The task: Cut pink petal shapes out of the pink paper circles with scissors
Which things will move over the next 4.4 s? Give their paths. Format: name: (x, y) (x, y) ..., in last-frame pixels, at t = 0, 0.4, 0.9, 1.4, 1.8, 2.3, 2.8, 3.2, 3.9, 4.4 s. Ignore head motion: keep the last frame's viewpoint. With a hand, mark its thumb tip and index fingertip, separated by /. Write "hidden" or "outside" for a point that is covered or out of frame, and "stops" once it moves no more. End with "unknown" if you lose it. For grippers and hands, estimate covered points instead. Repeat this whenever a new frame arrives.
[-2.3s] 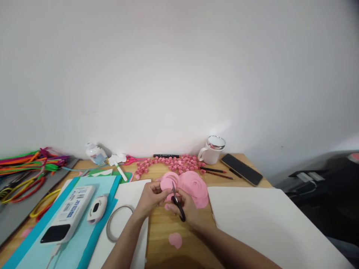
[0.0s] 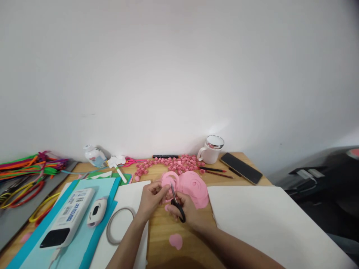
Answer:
black-handled scissors: (176, 203) (177, 202) (177, 202) (176, 203) (177, 201) (176, 201) (176, 203) (179, 198) (181, 187) (210, 172)
pink paper circle: (169, 182) (170, 183) (169, 184) (169, 183) (169, 183) (169, 183) (170, 181) (169, 182) (166, 190) (194, 173)
left hand: (170, 186)/(165, 197) (172, 190)/(166, 199) (168, 186)/(163, 192) (170, 186)/(166, 196) (172, 188)/(167, 198) (165, 183)/(164, 188) (171, 188)/(169, 197) (172, 187)/(169, 196) (158, 193)/(154, 201) (165, 201)/(168, 194)
right hand: (165, 207)/(168, 203) (165, 209)/(171, 203) (165, 207)/(169, 203) (164, 208)/(169, 205) (164, 208)/(170, 203) (165, 207)/(170, 204) (164, 211)/(169, 203) (168, 201)/(173, 200) (173, 185)/(177, 183) (199, 173)/(202, 168)

